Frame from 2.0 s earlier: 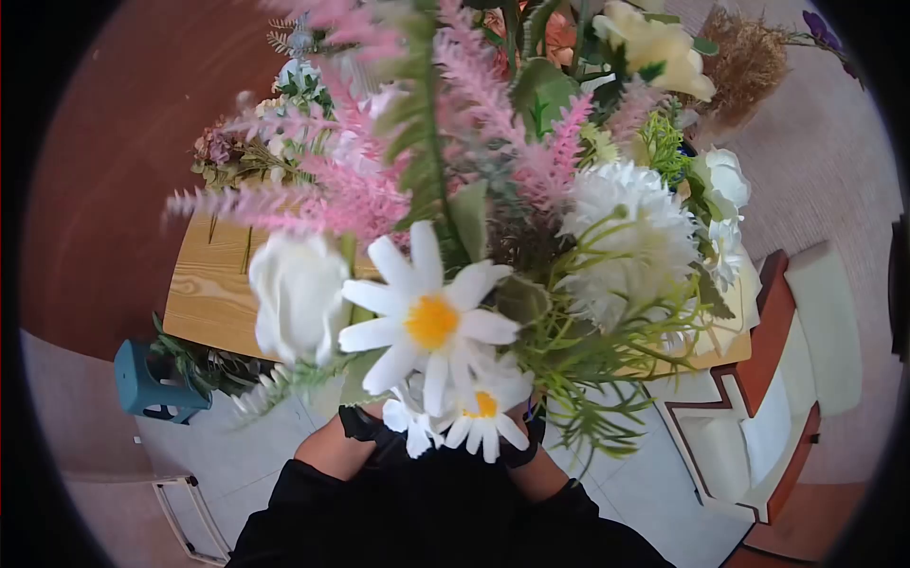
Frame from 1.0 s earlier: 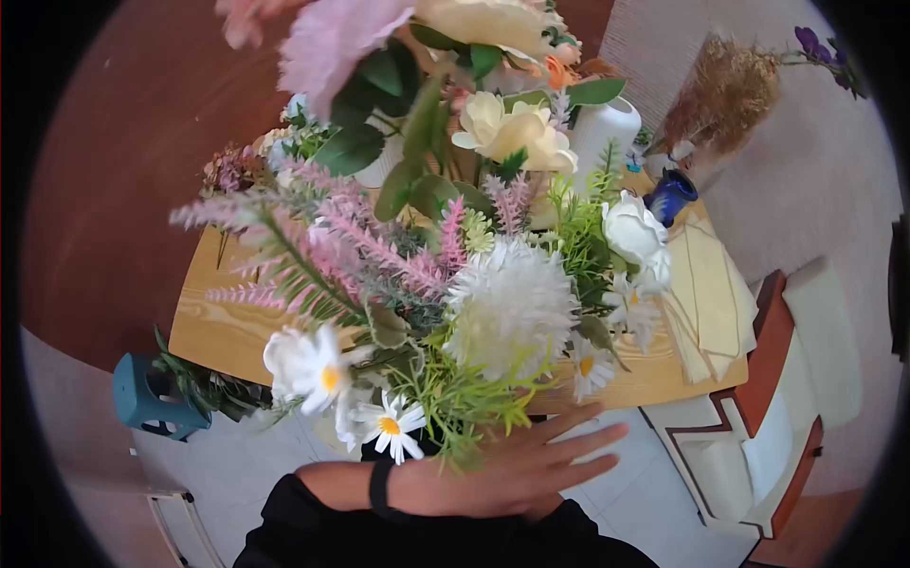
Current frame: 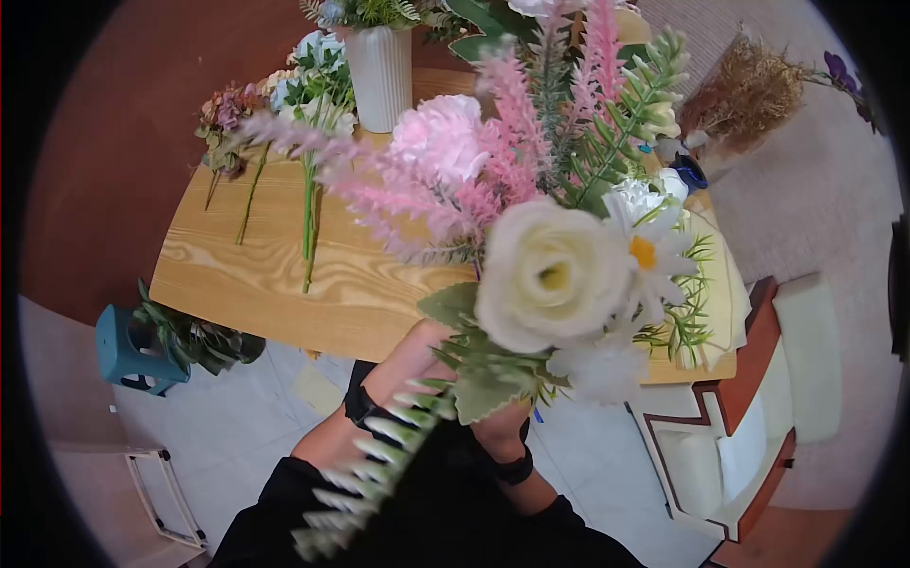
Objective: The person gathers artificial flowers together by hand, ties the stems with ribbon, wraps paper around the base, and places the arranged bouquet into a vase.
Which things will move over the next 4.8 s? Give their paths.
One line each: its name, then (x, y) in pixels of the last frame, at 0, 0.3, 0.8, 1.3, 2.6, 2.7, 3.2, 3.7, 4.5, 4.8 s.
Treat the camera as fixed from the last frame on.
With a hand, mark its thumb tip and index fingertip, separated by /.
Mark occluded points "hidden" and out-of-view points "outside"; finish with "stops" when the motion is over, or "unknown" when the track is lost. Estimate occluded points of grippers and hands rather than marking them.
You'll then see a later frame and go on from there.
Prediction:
mixed artificial flower bouquet: (533, 213) (531, 217) (485, 226) (477, 255) (458, 242) (447, 249) (432, 291) (424, 228) (406, 218) (409, 218)
piece of blue ribbon: (537, 415) (527, 405) (499, 392) (485, 396) (479, 400) (472, 408) (465, 436) (453, 374) (434, 340) (427, 343)
left hand: (437, 300)/(451, 296) (454, 320)/(457, 315) (459, 375)/(476, 365) (456, 397)/(472, 387) (435, 388)/(453, 384) (430, 401)/(449, 392) (436, 426)/(445, 422) (421, 347)/(434, 347) (407, 339)/(409, 330) (415, 346)/(415, 336)
right hand: (495, 372)/(480, 348) (488, 368)/(487, 367) (486, 367)/(472, 383) (473, 373)/(457, 378) (463, 381)/(458, 399) (460, 390)/(450, 403) (458, 418)/(451, 434) (441, 352)/(433, 369) (427, 349)/(433, 346) (423, 342)/(429, 343)

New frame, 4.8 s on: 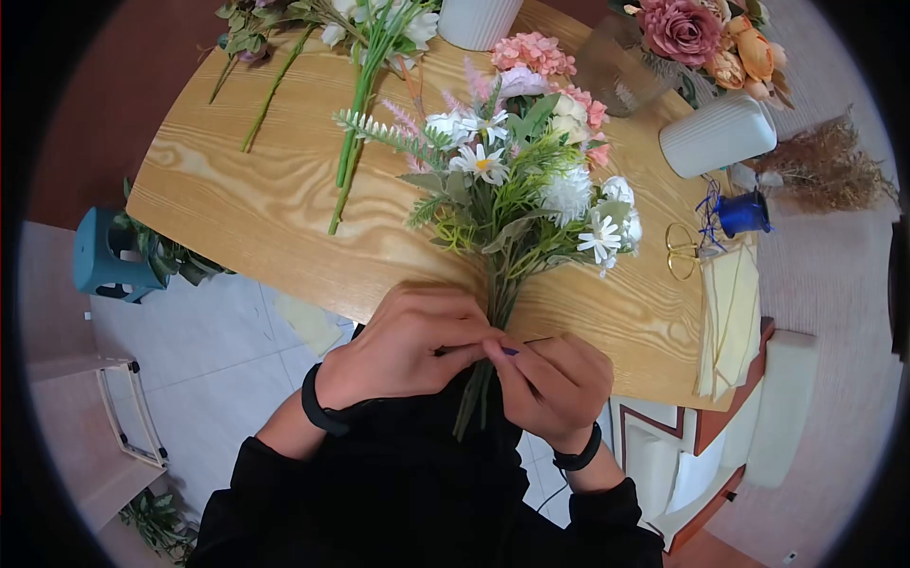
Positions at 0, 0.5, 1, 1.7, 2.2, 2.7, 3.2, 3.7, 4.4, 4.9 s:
mixed artificial flower bouquet: (519, 177) (512, 179) (516, 168) stops
piece of blue ribbon: (508, 349) (485, 307) (481, 304) (489, 296) (476, 288) (483, 321) (476, 319) (484, 315) (466, 304) (463, 305)
left hand: (487, 347)/(494, 338) (482, 337)/(474, 330) (479, 322)/(477, 314) (479, 311)/(480, 301) (464, 326)/(472, 315) (464, 319)/(481, 305) (452, 307)/(455, 306) (469, 290)/(480, 305) (455, 293)/(466, 286) (442, 323)/(441, 309)
right hand: (502, 347)/(515, 353) (493, 327)/(506, 307) (490, 334)/(497, 318) (493, 323)/(497, 315) (489, 326)/(489, 326) (499, 317)/(497, 315) (530, 320)/(527, 326) (528, 319)/(506, 337) (513, 297)/(495, 311) (507, 294)/(481, 306)

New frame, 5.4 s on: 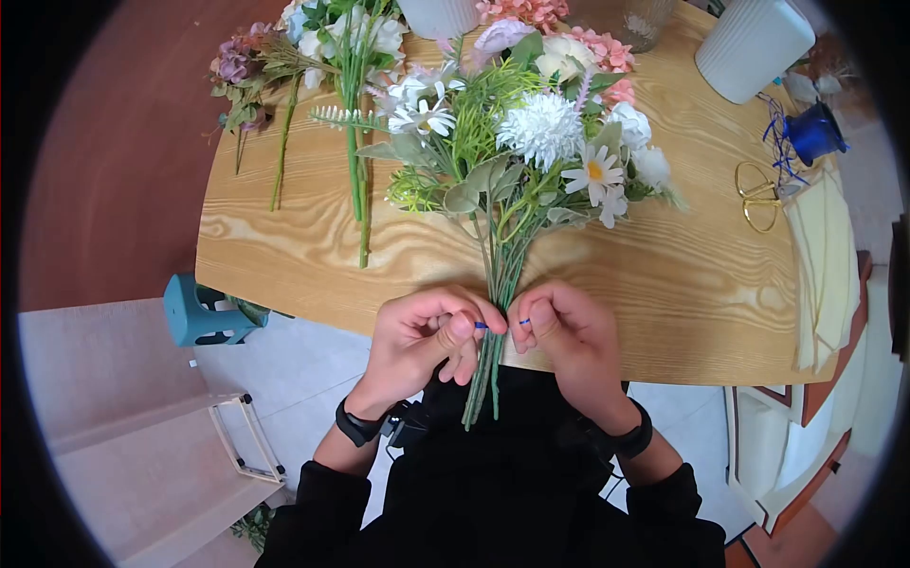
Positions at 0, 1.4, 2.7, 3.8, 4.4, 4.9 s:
mixed artificial flower bouquet: (512, 142) (497, 135) (486, 146) (495, 145) (507, 141) (510, 144)
piece of blue ribbon: (486, 325) (499, 305) (470, 293) (485, 313) (496, 308) (497, 303)
left hand: (465, 316)/(479, 327) (474, 319)/(481, 303) (482, 316)/(480, 309) (473, 316)/(480, 309) (488, 314)/(489, 313) (489, 321)/(489, 308)
right hand: (534, 301)/(520, 321) (515, 314)/(510, 316) (496, 323)/(499, 310) (508, 314)/(502, 309) (527, 318)/(514, 309) (516, 308)/(513, 304)

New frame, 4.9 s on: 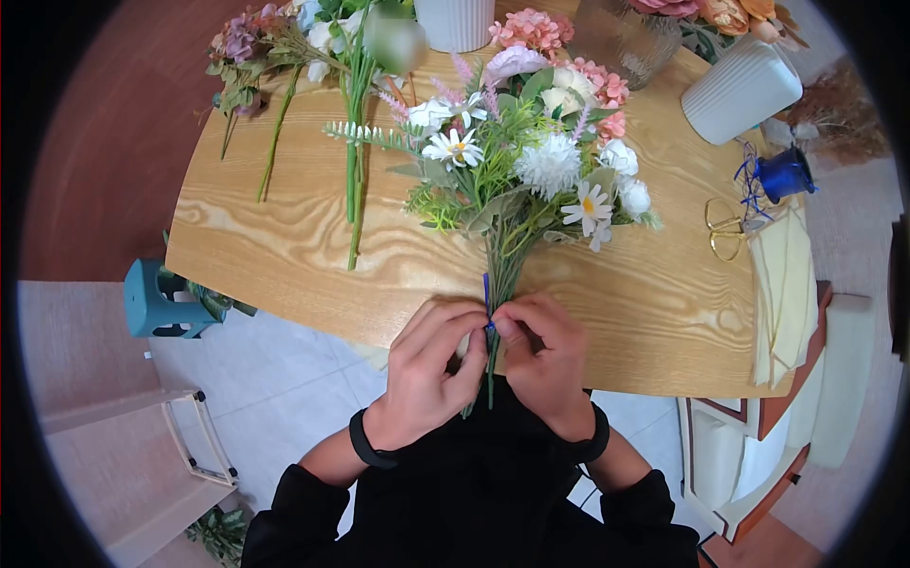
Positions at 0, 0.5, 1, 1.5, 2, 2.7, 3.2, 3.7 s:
mixed artificial flower bouquet: (515, 166) (513, 164) (517, 170) (553, 166) (557, 195) (618, 106) (651, 184) (590, 153)
piece of blue ribbon: (489, 312) (490, 310) (494, 329) (540, 337) (509, 460) hidden hidden hidden
left hand: (481, 329)/(483, 316) (488, 335)/(485, 321) (471, 333)/(470, 328) (529, 322)/(504, 317) (498, 462)/(500, 444) (533, 286)/(543, 237) unknown
right hand: (505, 318)/(503, 314) (503, 322)/(501, 318) (532, 337)/(527, 328) (514, 396)/(540, 364) (488, 474)/(490, 450) (577, 326)/(584, 336) (586, 346)/(575, 317) (552, 342)/(562, 316)

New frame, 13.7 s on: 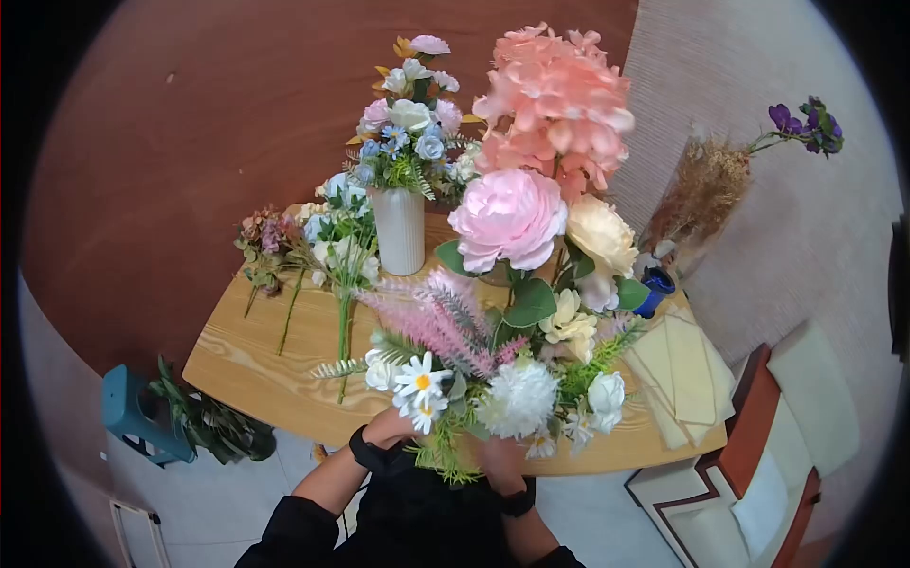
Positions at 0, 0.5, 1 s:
mixed artificial flower bouquet: (505, 319) (492, 310) (520, 270)
left hand: (436, 412)/(443, 389) (444, 408)/(448, 387) (492, 378)/(494, 368)

